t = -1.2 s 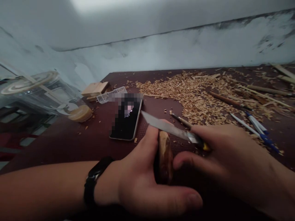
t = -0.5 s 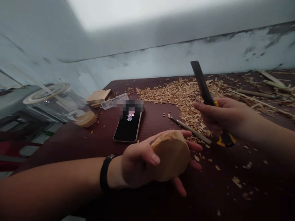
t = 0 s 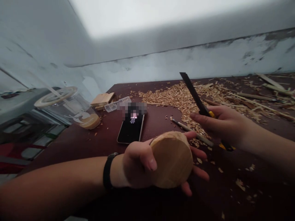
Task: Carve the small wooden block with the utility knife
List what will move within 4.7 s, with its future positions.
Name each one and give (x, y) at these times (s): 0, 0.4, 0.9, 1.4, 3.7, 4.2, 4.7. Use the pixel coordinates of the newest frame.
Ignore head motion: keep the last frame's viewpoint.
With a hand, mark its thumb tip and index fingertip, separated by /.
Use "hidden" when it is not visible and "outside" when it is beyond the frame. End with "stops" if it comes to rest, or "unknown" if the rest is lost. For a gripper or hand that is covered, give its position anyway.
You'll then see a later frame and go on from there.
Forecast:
round wooden block: (171, 160) (169, 153) (168, 149) (168, 144) (165, 153) (168, 151) (163, 147)
black and yellow utility knife: (206, 113) (205, 114) (196, 128) hidden hidden hidden hidden
left hand: (150, 171)/(201, 135) (164, 164)/(186, 127) (171, 160)/(181, 121) (196, 171)/(183, 131) (187, 152)/(173, 136) (193, 167)/(177, 134) (185, 149)/(168, 137)
right hand: (189, 116)/(205, 128) (188, 120)/(198, 127) (183, 135)/(186, 140) unknown

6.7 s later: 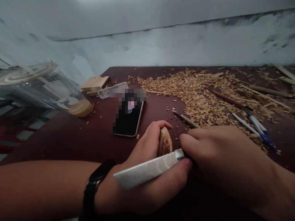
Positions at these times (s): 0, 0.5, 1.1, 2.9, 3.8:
round wooden block: (165, 145) (164, 153) (170, 147) (170, 149) (169, 146)
black and yellow utility knife: (180, 155) (183, 148) (184, 158) (181, 164) (188, 142)
left hand: (188, 159)/(173, 128) (186, 157)/(170, 125) (192, 164)/(175, 127) (198, 175)/(187, 129) (199, 150)/(178, 133)
right hand: (196, 149)/(194, 160) (197, 153)/(190, 159) (203, 153)/(199, 165) (200, 158)/(192, 166) (207, 151)/(200, 156)

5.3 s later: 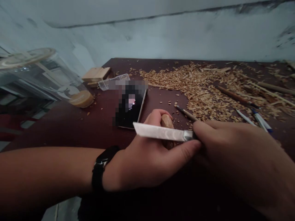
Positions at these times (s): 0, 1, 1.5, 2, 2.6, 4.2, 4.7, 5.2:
round wooden block: (168, 130) (168, 132) (175, 134) (176, 127) (171, 137) (174, 128) (173, 133) (170, 134)
black and yellow utility knife: (188, 136) (189, 131) (184, 150) (196, 134) (214, 107) hidden hidden hidden
left hand: (202, 144)/(176, 125) (196, 142)/(173, 131) (199, 185)/(201, 112) (189, 160)/(196, 118) (164, 106)/(197, 116) (205, 150)/(186, 114) (203, 154)/(182, 110) (194, 142)/(179, 111)
right hand: (199, 143)/(202, 152) (199, 138)/(202, 148) (198, 148)/(194, 153) unknown

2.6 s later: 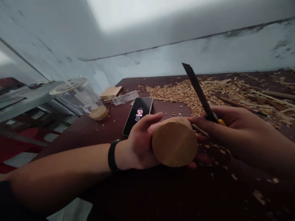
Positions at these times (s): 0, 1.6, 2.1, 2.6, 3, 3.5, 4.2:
round wooden block: (175, 143) (178, 136) (177, 140) (174, 142) (175, 140) (171, 141) (173, 133)
black and yellow utility knife: (211, 115) hidden hidden hidden (187, 151) (184, 140) (184, 140)
left hand: (166, 116)/(197, 124) (206, 155)/(188, 123) (205, 159)/(184, 120) (197, 148)/(182, 120) (203, 160)/(183, 122) (194, 149)/(180, 121) (197, 146)/(181, 122)

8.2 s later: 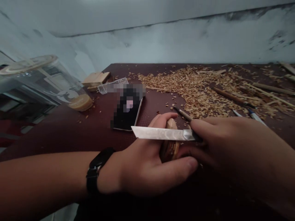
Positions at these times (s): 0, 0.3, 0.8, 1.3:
round wooden block: (170, 142) (169, 138) (166, 136) (166, 121)
black and yellow utility knife: (188, 135) (208, 105) (210, 94) (213, 94)
left hand: (193, 159)/(186, 133) (194, 164)/(167, 119) (176, 124)/(164, 124) (169, 122)/(159, 113)
right hand: (187, 141)/(194, 140) (188, 112)/(204, 120) (195, 104)/(204, 107) (203, 101)/(208, 97)

